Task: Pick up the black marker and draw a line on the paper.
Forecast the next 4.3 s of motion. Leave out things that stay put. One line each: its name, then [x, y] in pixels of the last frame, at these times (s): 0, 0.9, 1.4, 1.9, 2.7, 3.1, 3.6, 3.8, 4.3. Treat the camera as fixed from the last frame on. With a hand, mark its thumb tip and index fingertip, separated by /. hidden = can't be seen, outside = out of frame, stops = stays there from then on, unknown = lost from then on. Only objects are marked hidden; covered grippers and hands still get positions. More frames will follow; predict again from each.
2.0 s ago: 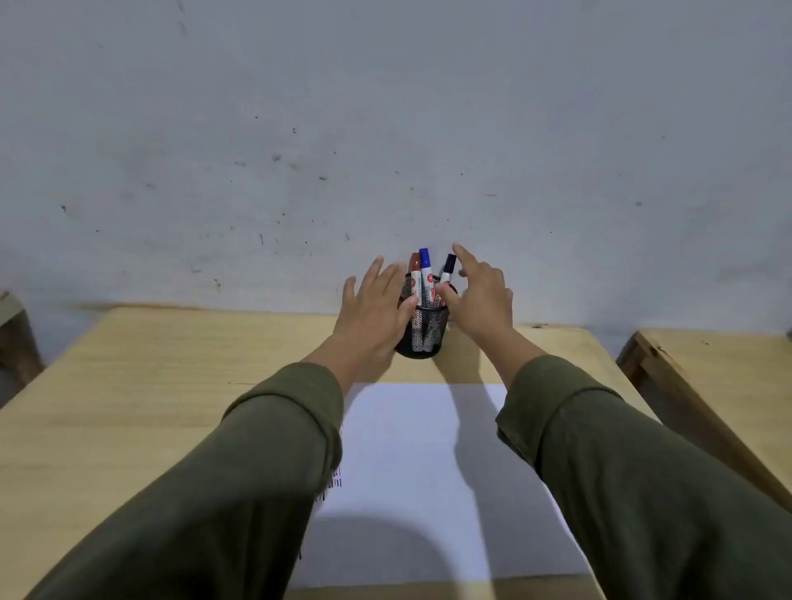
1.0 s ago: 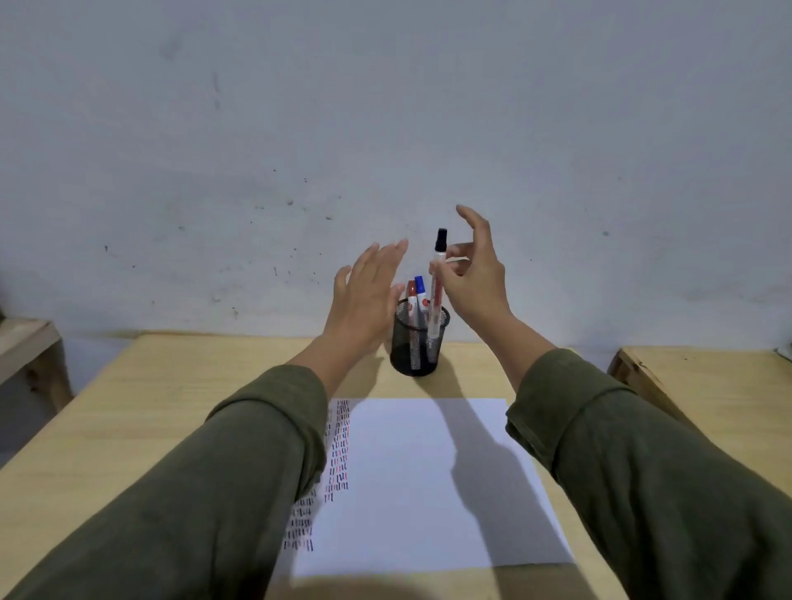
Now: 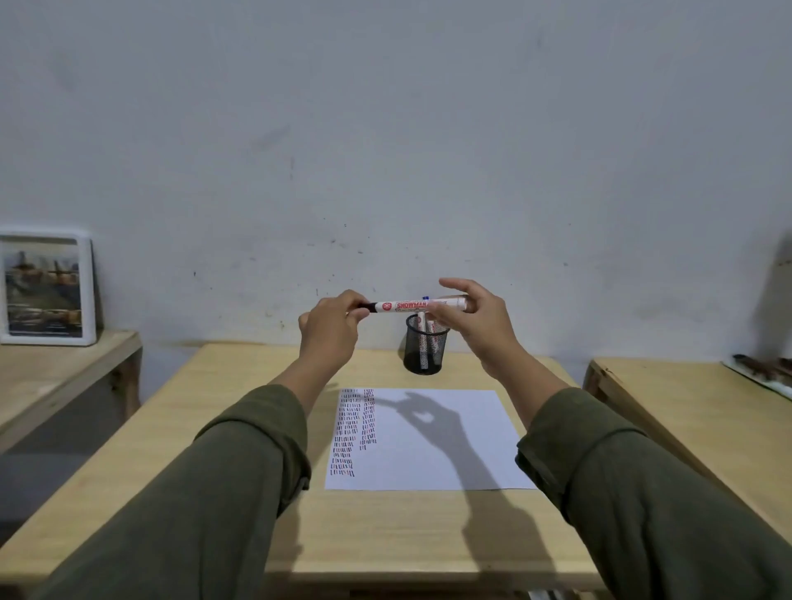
black marker: [415, 306] [442, 310] [427, 327] [411, 383] [412, 427] [412, 428] [412, 428] [414, 426] [412, 388]
black marker cap: [366, 307] [394, 304] [350, 324] [313, 431] [309, 429] [309, 429] [309, 429] [309, 429] [319, 411]
left hand: [360, 303]/[367, 301] [388, 300]/[393, 297] [344, 307]/[351, 323] [317, 422]/[322, 419] [343, 451]/[290, 407] [344, 451]/[288, 406] [344, 452]/[289, 406] [338, 447]/[301, 404] [312, 399]/[327, 395]
right hand: [429, 306]/[438, 282] [419, 304]/[411, 301] [403, 326]/[397, 321] [386, 385]/[381, 377] [386, 431]/[384, 432] [389, 434]/[385, 435] [387, 434]/[385, 436] [390, 429]/[388, 430] [385, 389]/[384, 391]

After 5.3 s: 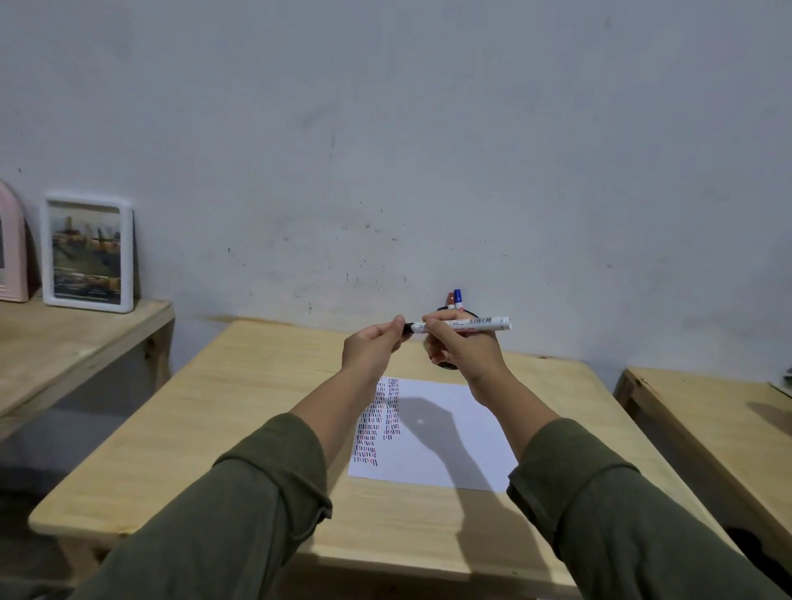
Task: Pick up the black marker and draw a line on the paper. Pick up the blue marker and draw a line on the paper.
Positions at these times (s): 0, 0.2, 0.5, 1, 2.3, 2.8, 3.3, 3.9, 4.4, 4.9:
blue marker: [458, 304] [458, 304] [458, 304] [458, 304] [458, 304] [458, 304] [459, 310] [475, 292] [450, 292] [501, 286]
black marker cap: [407, 328] [414, 326] [414, 322] [455, 281] [473, 298] [465, 298] stops
blue marker cap: [458, 296] [458, 296] [458, 296] [458, 296] [458, 296] [458, 296] [462, 288] [457, 265] [407, 279] [440, 276]
left hand: [403, 318]/[408, 323] [414, 320]/[415, 323] [409, 314]/[411, 317] [453, 276]/[442, 271] [454, 316]/[438, 304] [453, 315]/[441, 301] [451, 313]/[435, 302] [454, 254]/[459, 247] [398, 258]/[398, 270] [434, 263]/[435, 273]
right hand: [428, 324]/[426, 324] [433, 319]/[433, 324] [439, 318]/[440, 313] [460, 327]/[465, 309] [462, 315]/[461, 286] [456, 314]/[451, 285] [458, 297]/[464, 276] [456, 272]/[469, 250] [468, 299]/[475, 273] [468, 273]/[461, 272]

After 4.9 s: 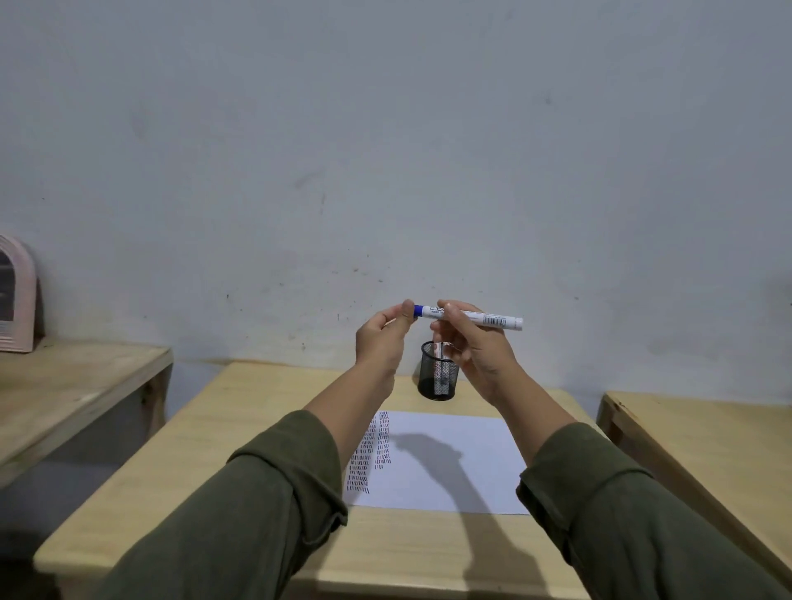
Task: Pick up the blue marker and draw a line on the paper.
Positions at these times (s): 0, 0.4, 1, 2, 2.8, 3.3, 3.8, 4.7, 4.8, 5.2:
blue marker: [469, 317] [457, 323] [423, 389] [423, 450] [420, 454] [422, 454] [427, 438] [442, 368] stops
blue marker cap: [418, 310] [411, 317] [346, 390] [334, 455] [334, 455] [334, 455] [335, 435] [400, 368] [402, 366] [404, 359]
left hand: [413, 300]/[414, 308] [404, 311]/[412, 307] [357, 388]/[354, 389] [347, 459]/[315, 441] [351, 468]/[314, 447] [350, 467]/[318, 449] [334, 434]/[344, 429] [398, 355]/[402, 368] [399, 353]/[401, 365] [398, 355]/[405, 348]
right hand: [442, 307]/[436, 306] [440, 313]/[430, 315] [404, 382]/[403, 385] [402, 454]/[400, 452] [399, 458]/[399, 459] [399, 458]/[400, 460] [403, 439]/[402, 437] [411, 367]/[409, 365] [412, 365]/[410, 364] [417, 364]/[414, 355]

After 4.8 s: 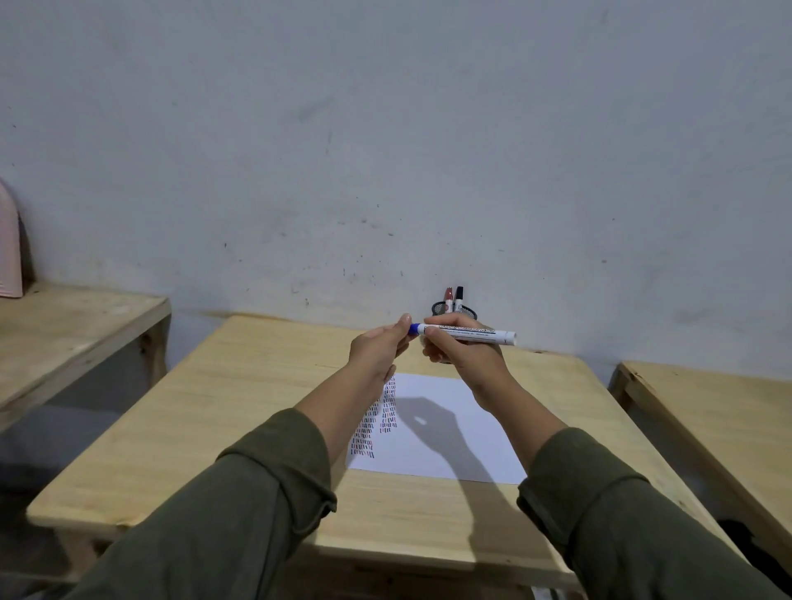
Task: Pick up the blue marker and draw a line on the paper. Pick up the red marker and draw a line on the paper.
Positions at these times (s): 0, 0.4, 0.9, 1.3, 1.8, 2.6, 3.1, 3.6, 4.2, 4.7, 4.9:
blue marker: [463, 334] [465, 332] [449, 315] [478, 280] [471, 304] [454, 315] stops
red marker: [448, 304] [448, 304] [448, 304] [448, 304] [448, 304] [446, 314] [458, 288] [464, 328] [467, 350] [478, 382] [478, 384]
blue marker cap: [413, 329] [416, 322] [448, 274] [494, 249] [476, 279] [453, 292] stops
red marker cap: [448, 293] [448, 293] [448, 293] [448, 293] [448, 293] [447, 292] [471, 273] [447, 291] [415, 339] [425, 351] [423, 356]
left hand: [410, 315]/[412, 328] [409, 317]/[416, 309] [430, 277]/[423, 278] [446, 299]/[430, 289] [446, 313]/[434, 299] [446, 314]/[431, 301] [444, 300]/[432, 292] [445, 278]/[452, 276] [414, 311]/[416, 334] [421, 343]/[428, 331] [417, 347]/[422, 342]
right hand: [424, 329]/[422, 328] [430, 329]/[427, 318] [444, 319]/[451, 299] [475, 279]/[500, 238] [467, 307]/[474, 270] [452, 297]/[447, 283] [461, 281]/[476, 261] [449, 296]/[457, 287] [523, 340]/[452, 331] [466, 352]/[452, 355] [457, 356]/[448, 358]

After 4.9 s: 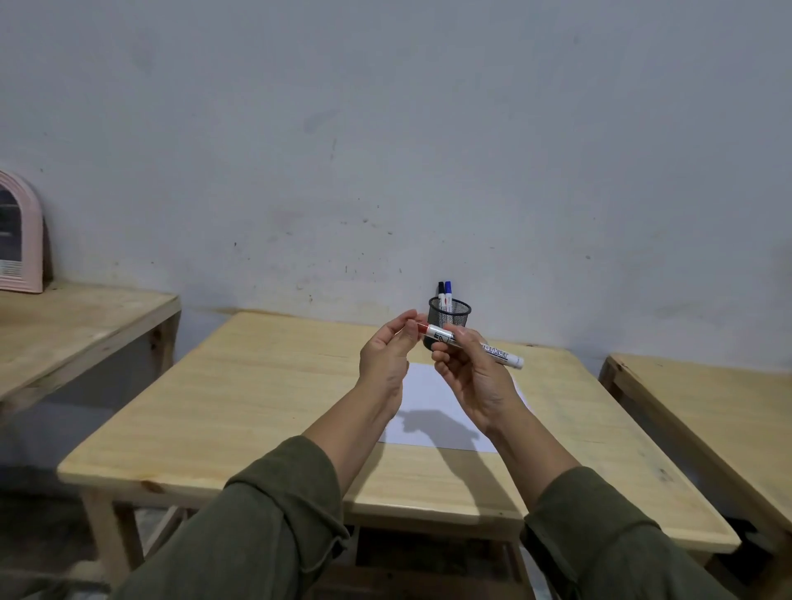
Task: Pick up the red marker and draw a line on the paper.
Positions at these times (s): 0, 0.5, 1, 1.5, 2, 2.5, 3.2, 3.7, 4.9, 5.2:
red marker: [470, 344] [453, 352] [461, 380] [446, 379] [435, 387] [431, 388] [440, 378] [447, 344] [435, 345] [445, 344]
red marker cap: [422, 327] [404, 339] [368, 370] [338, 396] [344, 397] [344, 397] [345, 370] [389, 345] [394, 326] [433, 304]
left hand: [416, 320]/[421, 315] [399, 326]/[404, 334] [353, 378]/[352, 379] [349, 391]/[335, 373] [372, 414]/[330, 374] [372, 412]/[330, 374] [354, 369]/[357, 368] [385, 334]/[387, 341] [392, 321]/[396, 318] [432, 298]/[434, 302]
right hand: [453, 327]/[444, 328] [432, 339]/[427, 341] [431, 375]/[433, 369] [416, 386]/[416, 384] [414, 389]/[409, 398] [410, 393]/[407, 403] [409, 379]/[408, 376] [417, 342]/[409, 337] [456, 330]/[433, 339] [445, 343]/[449, 333]

